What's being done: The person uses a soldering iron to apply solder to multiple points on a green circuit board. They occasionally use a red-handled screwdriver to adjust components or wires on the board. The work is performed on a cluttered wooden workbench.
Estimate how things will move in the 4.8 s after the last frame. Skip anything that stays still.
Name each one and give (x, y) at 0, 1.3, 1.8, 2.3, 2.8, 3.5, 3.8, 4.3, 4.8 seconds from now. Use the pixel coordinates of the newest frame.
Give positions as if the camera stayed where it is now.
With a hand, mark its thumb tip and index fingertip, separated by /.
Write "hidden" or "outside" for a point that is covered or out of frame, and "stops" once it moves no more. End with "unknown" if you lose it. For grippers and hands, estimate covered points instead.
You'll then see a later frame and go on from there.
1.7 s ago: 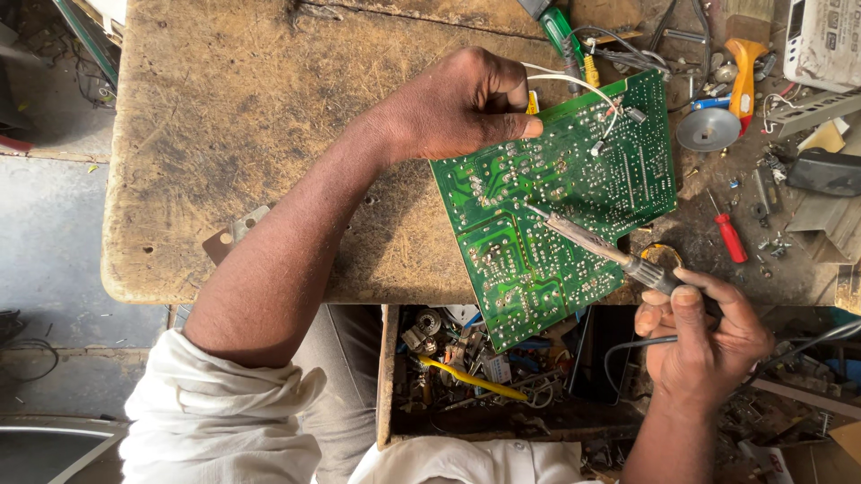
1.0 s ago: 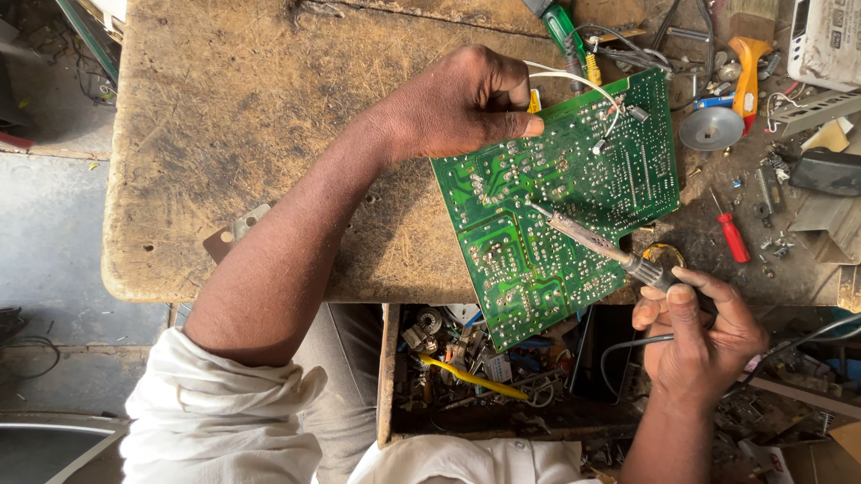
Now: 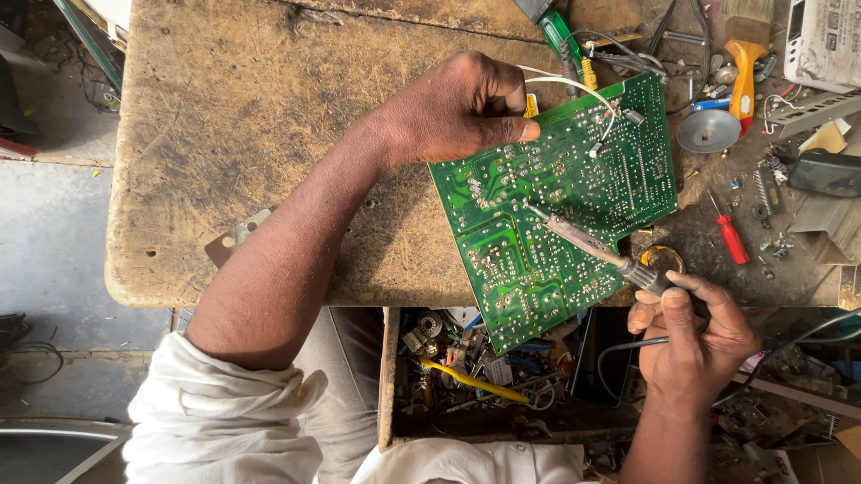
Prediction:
soldering iron: (627, 268) (619, 260) (620, 260) (617, 258) (624, 240) (609, 253) stops
right hand: (673, 294)/(671, 284) (660, 285)/(661, 269) (658, 284)/(656, 272) (658, 283)/(655, 273) (666, 269)/(664, 256) (655, 281)/(649, 269) stops

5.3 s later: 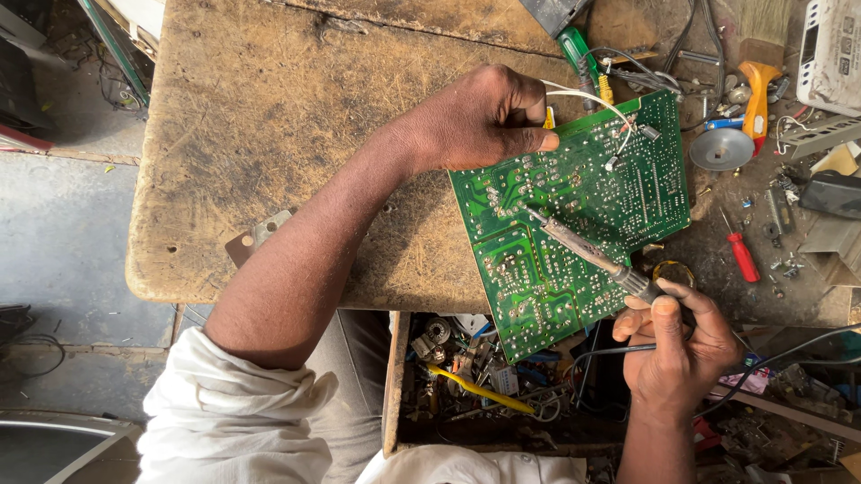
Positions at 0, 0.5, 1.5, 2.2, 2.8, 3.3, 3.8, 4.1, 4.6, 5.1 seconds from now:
soldering iron: (620, 273) (615, 276) (618, 280) (615, 283) (611, 282) (608, 283) stops
right hand: (663, 302)/(658, 291) (657, 304)/(653, 294) (660, 306)/(657, 296) (660, 307)/(655, 297) (653, 310)/(653, 295) stops

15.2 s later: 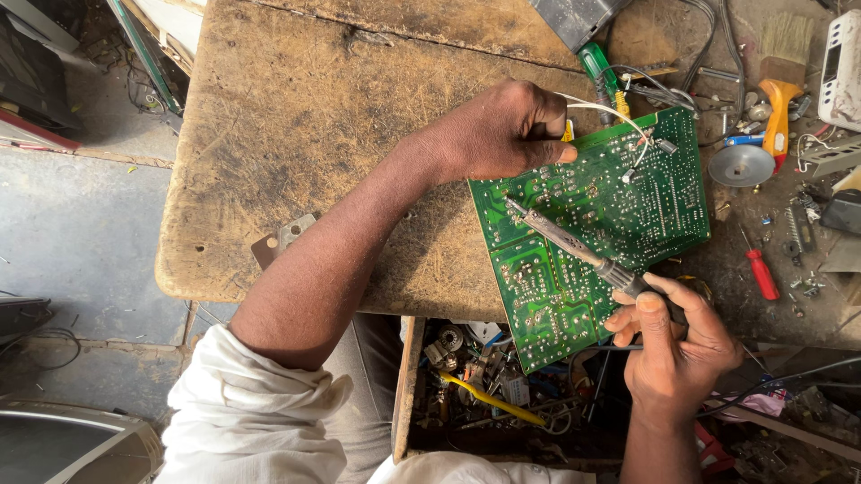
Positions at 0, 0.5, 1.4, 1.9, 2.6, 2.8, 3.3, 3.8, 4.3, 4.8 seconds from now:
soldering iron: (605, 268) (613, 269) (611, 275) (610, 275) (615, 278) (611, 279) (667, 281) (638, 279) stops
right hand: (650, 296)/(649, 279) (658, 298)/(658, 281) (657, 300)/(653, 289) (658, 304)/(655, 291) (663, 306)/(658, 295) (659, 311)/(656, 296) (718, 315)/(711, 309) (687, 310)/(677, 302) (680, 306)/(674, 298) (678, 308)/(672, 300)

